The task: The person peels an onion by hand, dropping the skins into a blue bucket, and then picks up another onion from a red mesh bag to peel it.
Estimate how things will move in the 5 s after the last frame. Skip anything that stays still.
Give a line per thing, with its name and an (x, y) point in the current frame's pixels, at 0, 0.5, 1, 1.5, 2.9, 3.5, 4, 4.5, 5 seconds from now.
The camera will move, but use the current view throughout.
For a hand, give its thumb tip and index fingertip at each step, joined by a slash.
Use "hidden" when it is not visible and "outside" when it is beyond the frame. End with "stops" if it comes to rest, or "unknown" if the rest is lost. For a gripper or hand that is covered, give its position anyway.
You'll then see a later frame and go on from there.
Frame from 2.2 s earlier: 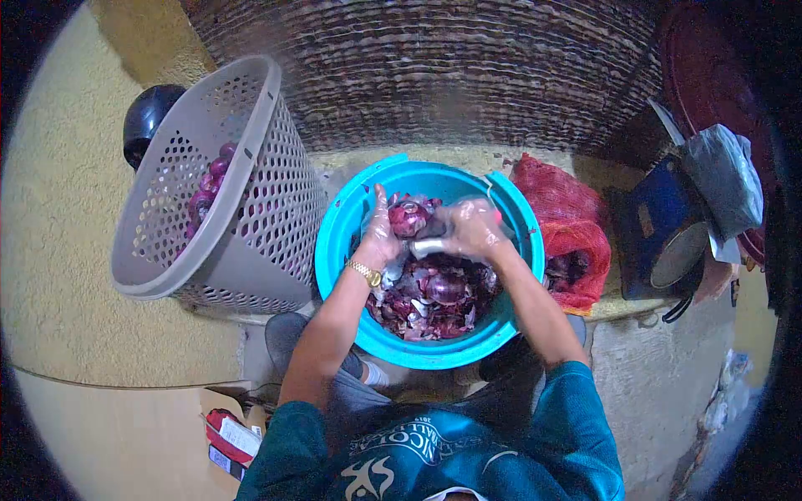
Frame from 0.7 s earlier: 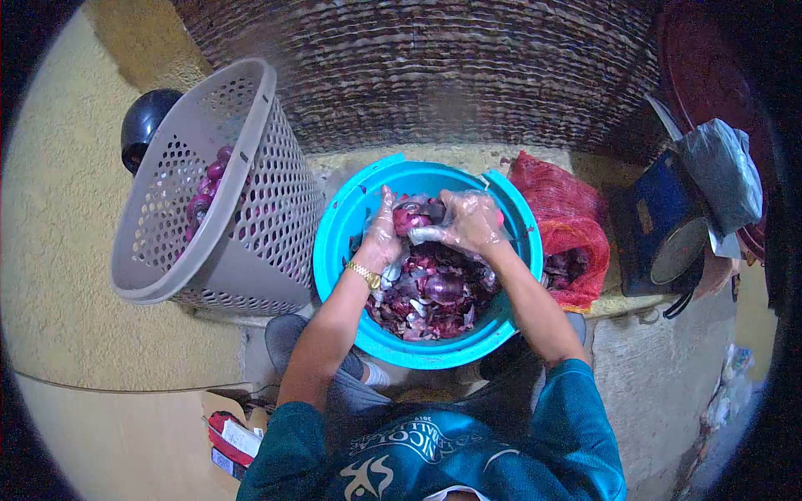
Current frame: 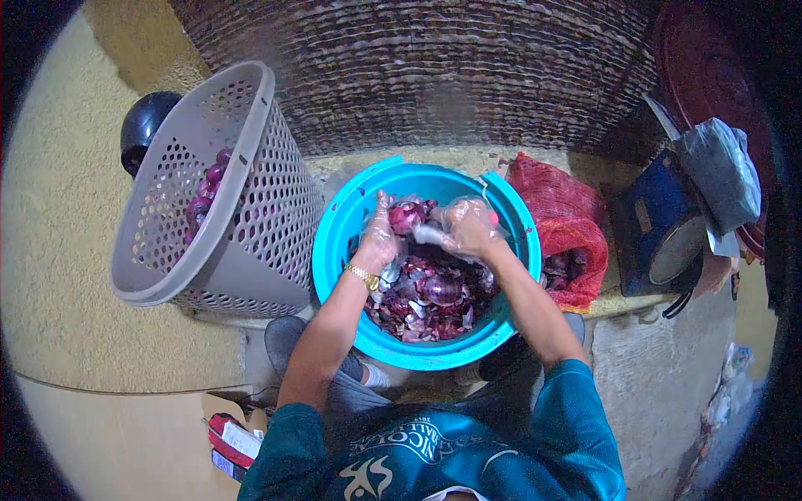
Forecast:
left hand: (378, 186)/(409, 195) (388, 186)/(419, 195) (378, 186)/(409, 194) (393, 188)/(419, 196) (400, 195)/(414, 195) (388, 186)/(408, 195) (395, 187)/(412, 196) (387, 186)/(408, 196) (399, 192)/(415, 195)
right hand: (422, 241)/(443, 229) (419, 236)/(445, 214) (420, 247)/(444, 236) (424, 235)/(445, 207) (424, 231)/(447, 209) (425, 225)/(446, 208) (419, 221)/(437, 223) (416, 255)/(443, 241) (422, 235)/(448, 206)

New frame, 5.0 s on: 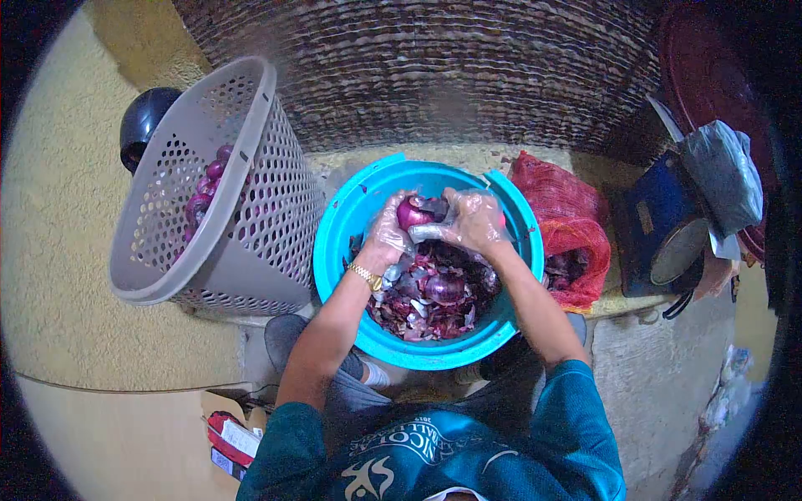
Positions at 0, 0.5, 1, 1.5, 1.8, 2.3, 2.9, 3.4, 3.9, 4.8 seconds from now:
knife with pink handle: (462, 212) (463, 214) (461, 215) (462, 215) (461, 217) (455, 229) (468, 215) stops
right hand: (425, 233)/(451, 204) (425, 235)/(447, 206) (425, 232)/(448, 217) (424, 231)/(449, 208) (423, 228)/(445, 216) (422, 258)/(451, 241) (435, 235)/(449, 208) (431, 235)/(447, 203) (429, 229)/(442, 216) (429, 234)/(452, 208)

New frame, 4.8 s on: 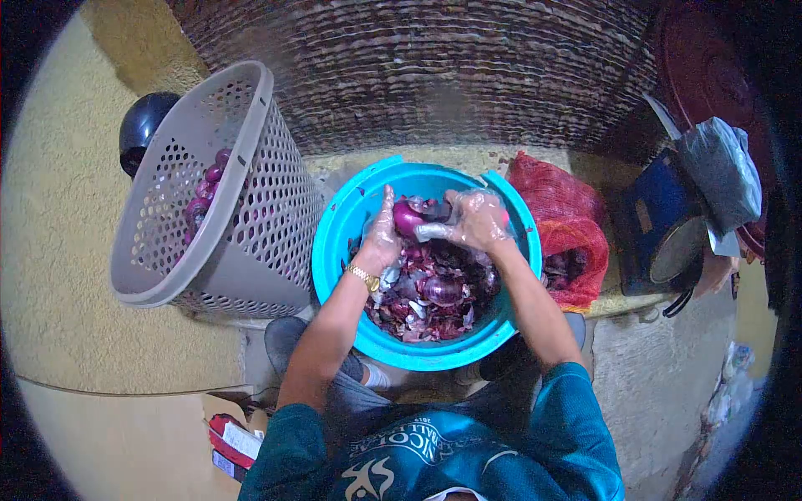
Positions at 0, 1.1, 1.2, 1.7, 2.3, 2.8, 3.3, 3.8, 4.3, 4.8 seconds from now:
knife with pink handle: (465, 213) (458, 223) (461, 219) (460, 217) (455, 227) (463, 215) (459, 220) (462, 222) (464, 211) (459, 212)
right hand: (426, 236)/(449, 209) (424, 251)/(443, 229) (424, 242)/(445, 220) (421, 234)/(444, 208) (423, 254)/(441, 233) (423, 235)/(451, 211) (420, 236)/(441, 220) (425, 242)/(445, 227) (431, 207)/(446, 200) (422, 234)/(445, 207)

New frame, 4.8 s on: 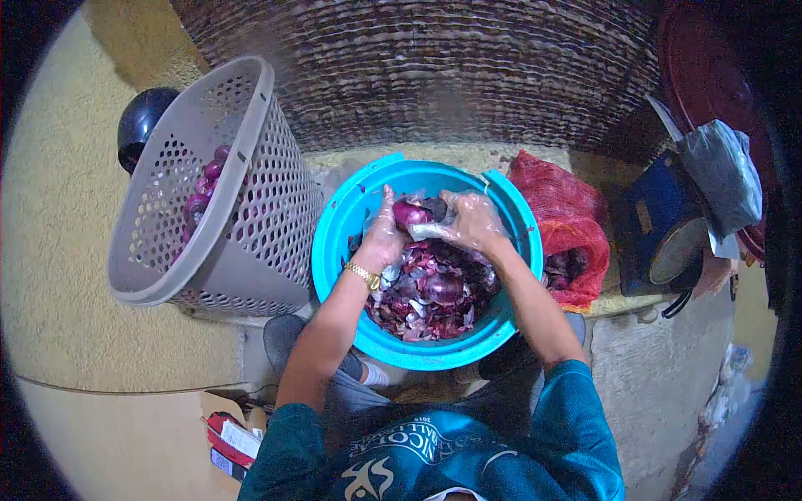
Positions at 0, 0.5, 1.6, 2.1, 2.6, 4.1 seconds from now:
right hand: (423, 232)/(447, 205) (417, 230)/(435, 214) (420, 233)/(443, 207) (419, 238)/(442, 225) (420, 236)/(445, 205) (422, 233)/(446, 198)

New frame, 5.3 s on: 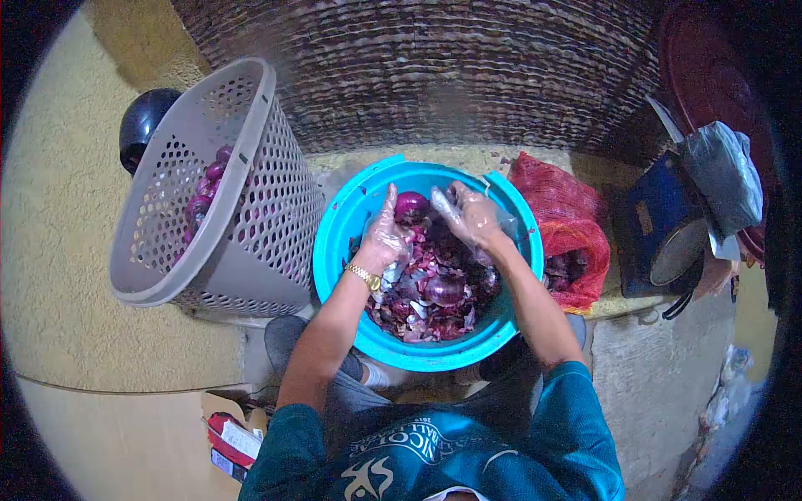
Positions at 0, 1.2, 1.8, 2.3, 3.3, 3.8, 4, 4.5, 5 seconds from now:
knife with pink handle: (466, 208) (449, 215) (554, 367) (572, 378) (578, 383) (568, 382) (576, 377) (475, 238) (462, 210)
left hand: (393, 186)/(416, 199) (397, 196)/(408, 198) (391, 192)/(393, 191) (394, 197)/(393, 191) (388, 192)/(391, 189) (391, 194)/(392, 189) (390, 193)/(392, 189) (383, 184)/(402, 191) (384, 189)/(411, 197)
right hand: (430, 201)/(452, 199) (470, 209)/(457, 200) (533, 417)/(461, 396) (538, 411)/(472, 393) (530, 406)/(475, 390) (521, 399)/(474, 387) (518, 401)/(473, 392) (512, 198)/(486, 202) (414, 231)/(441, 196)

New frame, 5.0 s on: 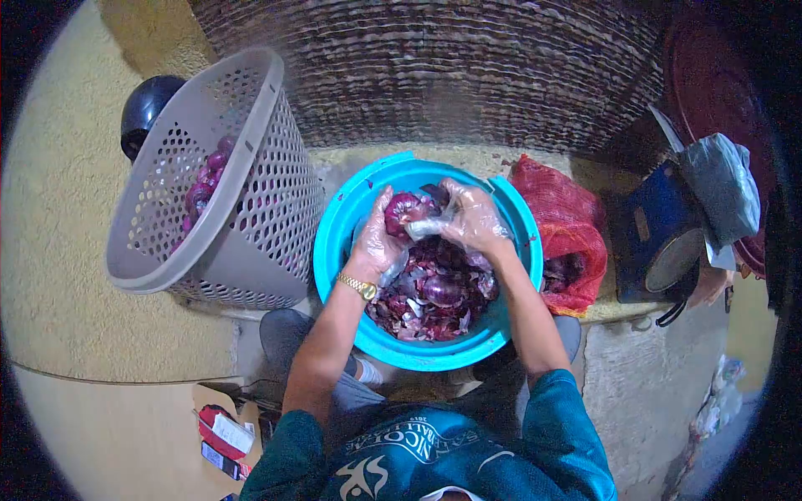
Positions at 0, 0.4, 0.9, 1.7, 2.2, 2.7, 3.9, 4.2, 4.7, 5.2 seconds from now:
knife with pink handle: (464, 209) (454, 213) (458, 213) (455, 213) (453, 223) (468, 202) (468, 209) (460, 204) (454, 211) (453, 216)
left hand: (387, 184)/(413, 194) (394, 183)/(417, 193) (376, 184)/(402, 193) (391, 190)/(410, 190) (383, 184)/(405, 189) (378, 185)/(396, 189) (374, 184)/(392, 184) (377, 186)/(393, 187) (376, 185)/(396, 184) (377, 183)/(402, 184)
right hand: (416, 227)/(443, 194) (414, 219)/(435, 199) (434, 205)/(435, 191) (416, 217)/(441, 209) (415, 229)/(424, 220) (456, 177)/(460, 185) (436, 196)/(447, 201) (430, 214)/(456, 196) (423, 217)/(441, 196) (412, 208)/(429, 217)

